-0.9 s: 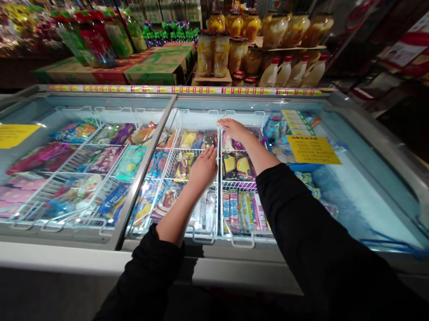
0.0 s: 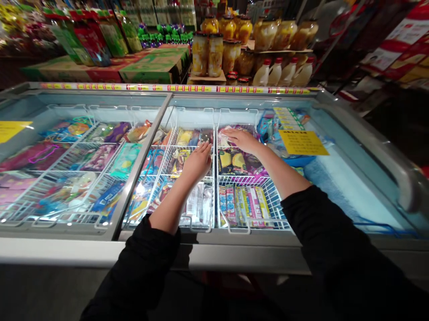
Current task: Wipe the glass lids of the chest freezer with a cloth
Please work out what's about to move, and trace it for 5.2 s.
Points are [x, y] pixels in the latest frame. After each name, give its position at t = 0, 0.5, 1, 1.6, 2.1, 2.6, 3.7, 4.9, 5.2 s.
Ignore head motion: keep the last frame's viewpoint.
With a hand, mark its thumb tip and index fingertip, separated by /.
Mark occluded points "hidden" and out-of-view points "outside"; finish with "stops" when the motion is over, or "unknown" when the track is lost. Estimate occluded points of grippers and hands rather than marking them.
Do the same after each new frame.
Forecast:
small white cloth: [223, 135] [219, 139] [223, 135] [221, 136] [232, 139] [226, 157] [213, 162] [216, 179] [234, 173]
left hand: [208, 155]/[213, 144] [208, 155]/[212, 144] [208, 155]/[213, 144] [207, 155]/[212, 144] [204, 169]/[209, 156] [204, 179]/[210, 166] [202, 185]/[209, 170] [198, 203]/[207, 185] [199, 204]/[207, 186]
right hand: [227, 138]/[218, 133] [223, 142]/[213, 137] [223, 134]/[215, 129] [222, 138]/[213, 131] [233, 141]/[225, 134] [228, 163]/[218, 155] [218, 168]/[208, 160] [221, 187]/[209, 179] [237, 182]/[226, 172]

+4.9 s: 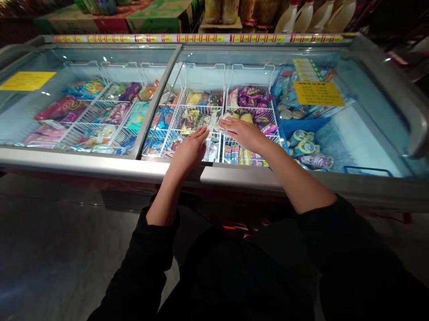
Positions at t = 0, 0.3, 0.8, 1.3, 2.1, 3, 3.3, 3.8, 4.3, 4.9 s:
small white cloth: [222, 124] [239, 120] [234, 132] [225, 142] [228, 150] [218, 165] [240, 169] [265, 172] [261, 178] [245, 173]
left hand: [204, 142]/[213, 129] [205, 143]/[213, 130] [205, 143]/[213, 130] [204, 143]/[212, 131] [204, 144]/[213, 131] [203, 143]/[212, 132] [203, 142]/[212, 132] [206, 143]/[219, 132] [210, 158]/[225, 143] [239, 178]/[236, 148]
right hand: [226, 132]/[215, 125] [242, 128]/[232, 119] [238, 144]/[225, 136] [230, 157]/[217, 151] [236, 156]/[222, 152] [233, 164]/[211, 163] [256, 172]/[232, 168] [254, 182]/[236, 173] [252, 189]/[233, 180] [241, 176]/[256, 142]

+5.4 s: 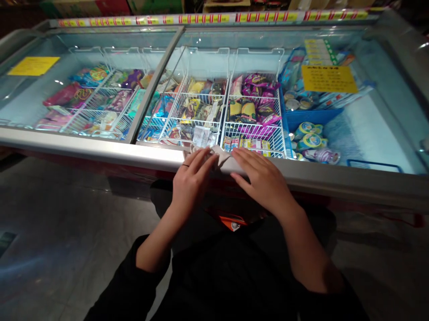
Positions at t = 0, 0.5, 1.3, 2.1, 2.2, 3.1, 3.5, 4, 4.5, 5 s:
small white cloth: [216, 158] [207, 157] [208, 147] [213, 153] [194, 148] [219, 127] [227, 131] [230, 124] [227, 127] [221, 121]
left hand: [208, 167]/[221, 155] [203, 172]/[214, 160] [201, 156]/[213, 149] [205, 168]/[221, 160] [188, 163]/[201, 153] [211, 135]/[221, 132] [220, 138]/[230, 135] [227, 133]/[239, 127] [221, 135]/[231, 127] [217, 129]/[225, 123]
right hand: [235, 172]/[228, 151] [241, 161]/[232, 146] [243, 163]/[232, 149] [231, 155]/[223, 136] [230, 152]/[223, 131] [234, 146]/[228, 131] [238, 144]/[232, 127] [239, 143]/[236, 126] [238, 143]/[236, 128] [233, 110]/[229, 95]

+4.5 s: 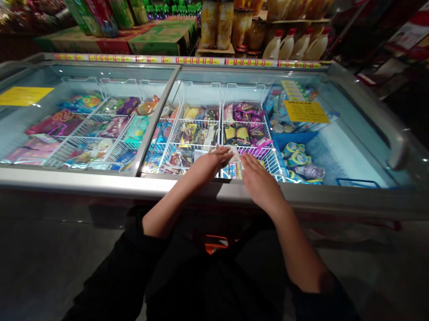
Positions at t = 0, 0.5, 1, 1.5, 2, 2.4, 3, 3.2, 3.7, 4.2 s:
small white cloth: [231, 155] [224, 149] [225, 140] [221, 133] [221, 129] [218, 118] [214, 114] [230, 121] [224, 112] [226, 112]
left hand: [226, 162]/[234, 155] [221, 157]/[228, 150] [219, 149]/[228, 140] [213, 145]/[226, 135] [214, 138]/[225, 131] [211, 128]/[221, 121] [208, 124]/[217, 119] [221, 129]/[235, 125] [221, 120]/[225, 118] [220, 118]/[228, 118]
right hand: [243, 170]/[238, 155] [234, 139]/[228, 125] [230, 128]/[229, 118] [230, 128]/[233, 115] [230, 129]/[235, 117] [230, 128]/[234, 117] [229, 128]/[233, 118] [230, 130]/[235, 118] [231, 129]/[235, 118] [230, 117]/[234, 108]

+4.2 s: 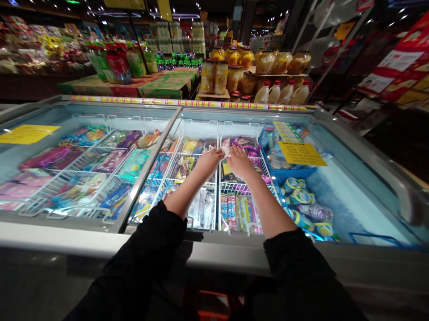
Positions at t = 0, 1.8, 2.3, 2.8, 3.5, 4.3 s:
small white cloth: [223, 152] [216, 146] [215, 138] [222, 135] [218, 138] [214, 139]
left hand: [216, 159]/[224, 158] [211, 151]/[215, 151] [212, 146]/[216, 142] [217, 142]/[222, 138] [215, 144]/[219, 143] [216, 143]/[216, 140]
right hand: [227, 157]/[230, 147] [225, 158]/[229, 148] [226, 158]/[228, 147] [226, 158]/[229, 148] [230, 155]/[229, 148] [229, 139]/[229, 133]

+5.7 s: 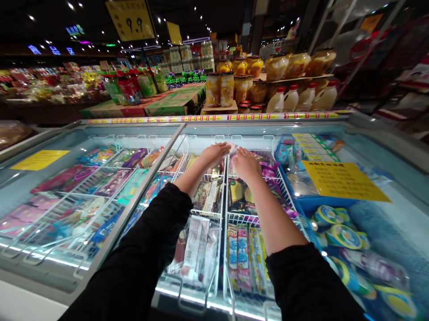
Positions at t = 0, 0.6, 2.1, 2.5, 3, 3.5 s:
small white cloth: [230, 149] [231, 145] [224, 144] [222, 135] [228, 135] [230, 135]
left hand: [227, 151]/[229, 146] [226, 149]/[230, 145] [224, 148]/[227, 144] [221, 141]/[224, 138] [226, 139]/[229, 136] [228, 139]/[232, 137]
right hand: [236, 157]/[237, 149] [236, 157]/[236, 150] [236, 146]/[238, 139] stops

